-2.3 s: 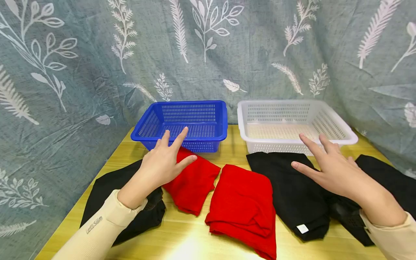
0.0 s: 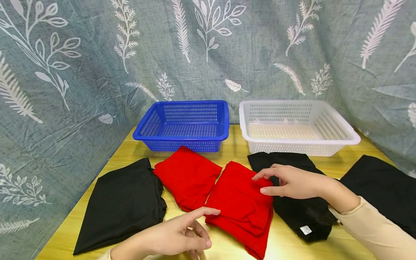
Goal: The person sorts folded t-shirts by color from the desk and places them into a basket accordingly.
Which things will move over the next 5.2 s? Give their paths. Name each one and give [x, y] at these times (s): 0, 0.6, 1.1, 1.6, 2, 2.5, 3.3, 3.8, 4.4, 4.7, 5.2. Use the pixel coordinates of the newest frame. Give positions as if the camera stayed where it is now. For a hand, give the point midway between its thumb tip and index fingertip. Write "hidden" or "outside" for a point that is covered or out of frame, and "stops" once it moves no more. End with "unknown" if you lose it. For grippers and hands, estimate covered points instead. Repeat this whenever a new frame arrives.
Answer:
folded red t-shirt: [240, 204] [241, 204] [244, 203] [242, 195] [232, 177] [212, 157] [192, 136] [183, 126] [182, 117] stops
left hand: [220, 222] [228, 214] [236, 211] [231, 200] [221, 178] [204, 154] [187, 133] [180, 123] [178, 112] [180, 110] [182, 112]
right hand: [260, 186] [253, 183] [252, 187] [253, 180] [248, 165] [232, 151] [210, 133] [200, 123] [199, 115] stops

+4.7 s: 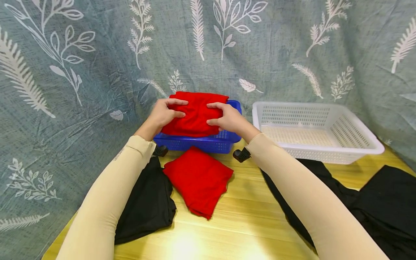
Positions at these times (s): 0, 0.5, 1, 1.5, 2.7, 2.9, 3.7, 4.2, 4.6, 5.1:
folded red t-shirt: [195, 114] [197, 114] [195, 116] [197, 128] stops
folded red t-shirt: [198, 181] [198, 181] [198, 181] [198, 181] [198, 181] [198, 181] [198, 181] [201, 183] [208, 186] [223, 192]
left hand: [192, 109] [194, 111] [192, 114] [188, 116] [198, 138] [197, 144] [196, 163] [199, 168] [203, 172] [213, 185]
right hand: [212, 114] [211, 116] [211, 119] [209, 119] [217, 139] [219, 145] [219, 180] [220, 187] [228, 189] [245, 192]

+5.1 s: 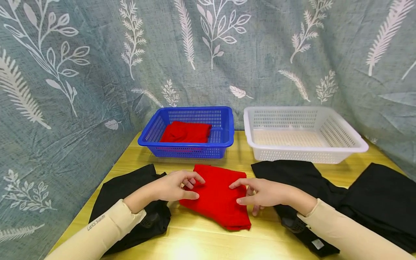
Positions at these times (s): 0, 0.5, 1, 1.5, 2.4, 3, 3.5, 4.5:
folded red t-shirt: [216, 195] [216, 195] [216, 196] [217, 198] [215, 186] [206, 158] [195, 135] [188, 124]
left hand: [206, 188] [204, 183] [207, 185] [211, 188] [207, 180] [199, 155] [189, 132] [184, 121]
right hand: [237, 193] [238, 187] [233, 187] [229, 191] [229, 180] [223, 155] [210, 134] [200, 122]

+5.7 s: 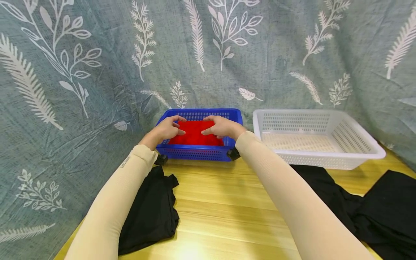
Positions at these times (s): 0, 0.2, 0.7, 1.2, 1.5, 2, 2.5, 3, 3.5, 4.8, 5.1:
folded black t-shirt: [147, 212] [147, 212] [147, 212] [147, 212] [147, 212] [147, 212] [147, 212] [145, 220] [156, 223] [200, 229] [214, 227]
left hand: [191, 127] [191, 126] [185, 127] [180, 137] [172, 146] [148, 170] [134, 196] [137, 200] [147, 201] [181, 204] [190, 204]
right hand: [207, 127] [207, 127] [202, 133] [197, 143] [192, 153] [187, 172] [181, 188] [176, 192] [182, 193] [220, 195] [230, 196]

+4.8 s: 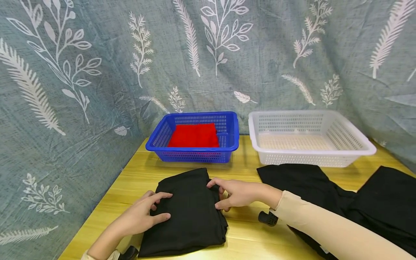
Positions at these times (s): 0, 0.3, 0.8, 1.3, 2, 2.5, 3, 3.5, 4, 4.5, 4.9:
folded black t-shirt: [187, 213] [198, 213] [213, 212] [212, 213] [209, 215] [210, 214] [215, 205] [227, 187] [244, 162] [263, 142] [274, 131]
left hand: [179, 204] [188, 204] [201, 203] [190, 197] [202, 200] [205, 199] [211, 188] [221, 171] [238, 147] [255, 130] [264, 121]
right hand: [216, 195] [226, 195] [242, 195] [242, 192] [229, 202] [229, 201] [236, 191] [249, 175] [265, 152] [281, 132] [292, 121]

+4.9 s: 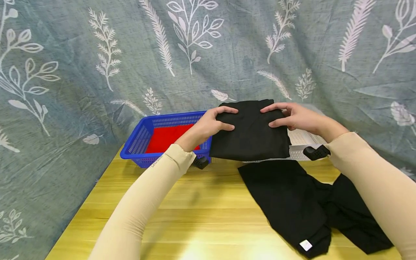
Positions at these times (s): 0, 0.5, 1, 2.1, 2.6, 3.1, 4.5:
folded black t-shirt: [250, 130] [259, 122] [261, 116] [267, 125] [263, 132] stops
left hand: [241, 120] [243, 114] [245, 111] [248, 121] [239, 125] [241, 129] [258, 162]
right hand: [268, 118] [275, 110] [277, 105] [278, 113] [284, 114] [282, 116] [296, 149]

